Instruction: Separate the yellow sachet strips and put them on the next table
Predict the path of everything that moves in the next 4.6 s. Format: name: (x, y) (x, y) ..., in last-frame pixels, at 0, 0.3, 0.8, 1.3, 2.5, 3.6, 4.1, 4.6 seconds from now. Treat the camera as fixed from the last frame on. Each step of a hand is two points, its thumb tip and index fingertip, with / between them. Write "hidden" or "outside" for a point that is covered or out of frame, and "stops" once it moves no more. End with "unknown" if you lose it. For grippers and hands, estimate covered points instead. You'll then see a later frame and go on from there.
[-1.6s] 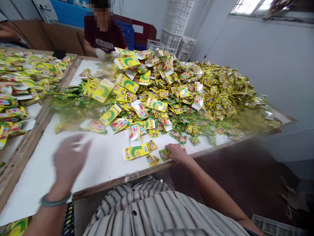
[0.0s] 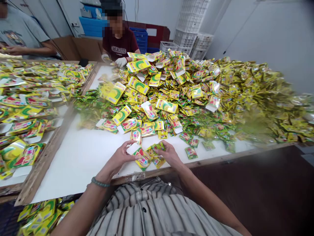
small green sachet: (158, 149) (145, 139) (144, 146) (140, 152) hidden hidden hidden hidden
small yellow sachet: (158, 161) (158, 161) (158, 161) (158, 161) (152, 155) (148, 154) (144, 159) (153, 150)
small green sachet: (191, 153) (191, 153) (191, 153) (191, 153) (191, 153) (169, 156) (143, 153) (146, 154)
left hand: (142, 156)/(138, 141) (145, 157)/(138, 140) (143, 159)/(140, 150) (142, 158)/(140, 150) (120, 144)/(118, 142) (151, 149)/(148, 152) (142, 145)/(142, 154) (132, 137)/(142, 133)
right hand: (154, 149)/(159, 148) (146, 140)/(147, 138) (145, 150)/(143, 147) (144, 148)/(140, 147) (152, 153)/(154, 155) (166, 153)/(172, 157) (147, 151)/(152, 151) (152, 150)/(158, 152)

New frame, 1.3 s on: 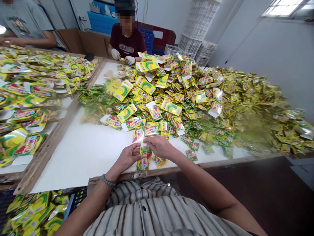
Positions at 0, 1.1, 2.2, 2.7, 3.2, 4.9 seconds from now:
small yellow sachet: (159, 161) (154, 154) (152, 153) (148, 157) (157, 150) hidden
small green sachet: (192, 155) (192, 155) (171, 156) (150, 151) (153, 153) (150, 145)
yellow pouch: (139, 136) (139, 136) (139, 136) (139, 136) (140, 137) (143, 153)
left hand: (146, 157)/(144, 148) (125, 140)/(122, 139) (154, 148)/(150, 151) (146, 144)/(145, 153) (136, 135)/(146, 132) (143, 149)/(144, 146)
right hand: (147, 147)/(143, 146) (154, 152)/(156, 155) (167, 153)/(174, 158) (150, 150)/(155, 151) (155, 149)/(160, 152) (151, 143)/(147, 137)

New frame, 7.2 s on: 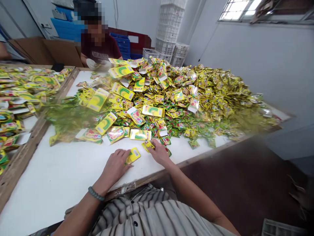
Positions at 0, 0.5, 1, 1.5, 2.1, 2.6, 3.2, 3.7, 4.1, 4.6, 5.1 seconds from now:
yellow pouch: (132, 155) (126, 154) (131, 161) (132, 164) (138, 163) (131, 162) (128, 164) (131, 155) (131, 155) (128, 162) (128, 164)
small yellow sachet: (148, 146) (151, 154) (152, 144) (146, 157) hidden hidden hidden hidden hidden hidden hidden
small green sachet: (167, 152) hidden hidden hidden (169, 149) (161, 152) (149, 156) (137, 167) (133, 171) (136, 153) (136, 152)
left hand: (131, 163)/(131, 151) (130, 162)/(124, 147) (132, 163)/(130, 158) (130, 162)/(128, 161) (137, 163)/(137, 156) (130, 162)/(128, 154) (127, 163)/(126, 156) (140, 157)/(139, 159) (135, 160)/(134, 165) (128, 165)/(119, 163) (130, 169)/(130, 158)
right hand: (149, 147)/(149, 145) (153, 153)/(153, 153) (150, 146)/(148, 143) (147, 158)/(146, 157) (168, 153)/(171, 148) (159, 151)/(156, 152) (151, 152)/(147, 145) (140, 160)/(142, 161) (135, 167)/(135, 166) (136, 152)/(141, 152) (136, 151)/(141, 152)

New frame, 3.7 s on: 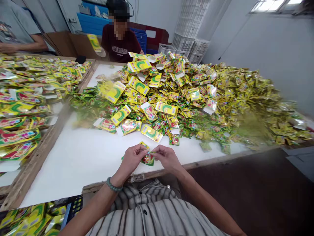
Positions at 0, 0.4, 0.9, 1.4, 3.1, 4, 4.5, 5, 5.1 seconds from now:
yellow pouch: (142, 148) (142, 148) (137, 154) (139, 156) hidden hidden hidden hidden hidden
small green sachet: (148, 159) (144, 163) (145, 147) (147, 146) hidden hidden hidden hidden hidden
yellow pouch: (152, 134) (152, 134) (152, 134) (152, 134) (152, 134) (142, 147) (142, 156) (137, 159) (138, 158)
small yellow sachet: hidden hidden hidden hidden (164, 139) (171, 147) (177, 157) (156, 143) (155, 143)
small green sachet: hidden hidden hidden hidden hidden (170, 157) (169, 157) (152, 149) (151, 149)
left hand: (151, 150)/(149, 152) (145, 153)/(144, 157) (137, 157)/(129, 154) (140, 160)/(140, 151) (112, 128)/(108, 118) (138, 149)/(140, 147) (144, 154)/(142, 151) (139, 155)/(139, 151) (140, 155)/(139, 150)
right hand: (151, 154)/(152, 155) (145, 159)/(145, 158) (145, 146)/(150, 147) (147, 145)/(151, 146) (163, 143)/(162, 136) (170, 151)/(170, 146) (174, 154)/(177, 158) (156, 145)/(161, 144) (153, 145)/(158, 143)

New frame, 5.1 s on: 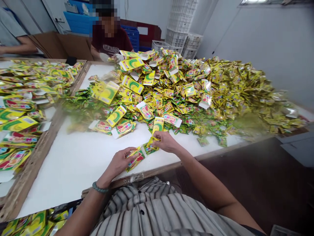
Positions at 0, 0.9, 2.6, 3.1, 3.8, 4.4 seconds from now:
small yellow sachet: (153, 142) (145, 148) hidden hidden hidden hidden
small green sachet: (149, 148) (143, 152) hidden hidden hidden hidden
yellow pouch: (158, 126) (158, 126) (158, 126) (147, 130) (136, 142) (127, 152)
small yellow sachet: hidden hidden (157, 132) (158, 132) (157, 140) (157, 144)
left hand: (138, 155)/(138, 150) (138, 156)/(138, 151) (113, 134)/(114, 135) (139, 130)/(151, 126) (137, 143)/(132, 143) (126, 152)/(112, 147)
right hand: (151, 144)/(156, 142) (142, 148)/(147, 149) (153, 136)/(155, 126) (165, 141)/(158, 135) (154, 143)/(151, 139) (156, 146)/(156, 142)

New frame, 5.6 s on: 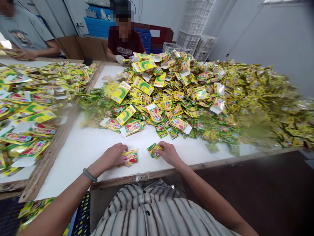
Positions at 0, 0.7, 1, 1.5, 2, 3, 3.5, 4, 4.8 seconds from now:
yellow pouch: (130, 157) (139, 160) (141, 157) (141, 159) (139, 159) (133, 161) (123, 156) hidden hidden
small green sachet: (153, 150) (150, 153) (150, 146) (149, 149) (146, 150) hidden hidden hidden hidden
small yellow sachet: (158, 150) (156, 151) (155, 142) (156, 146) (152, 147) hidden hidden hidden hidden
yellow pouch: (132, 128) (132, 128) (132, 128) (132, 128) (132, 128) (132, 128) (132, 128) (132, 128) (122, 139)
small green sachet: hidden hidden hidden hidden hidden (161, 133) (161, 133) (160, 130) (147, 146)
left hand: (128, 162)/(127, 152) (137, 157)/(136, 155) (140, 157)/(140, 152) (140, 156)/(141, 150) (140, 155)/(141, 149) (135, 153)/(137, 149) (129, 153)/(128, 149) (76, 113)/(67, 110) (121, 138)/(118, 134)
right hand: (155, 149)/(157, 149) (153, 150)/(154, 150) (152, 142)/(152, 142) (151, 146)/(154, 147) (148, 147)/(152, 148) (137, 157)/(138, 143) (127, 150)/(122, 139) (161, 126)/(162, 125) (154, 124)/(151, 123)

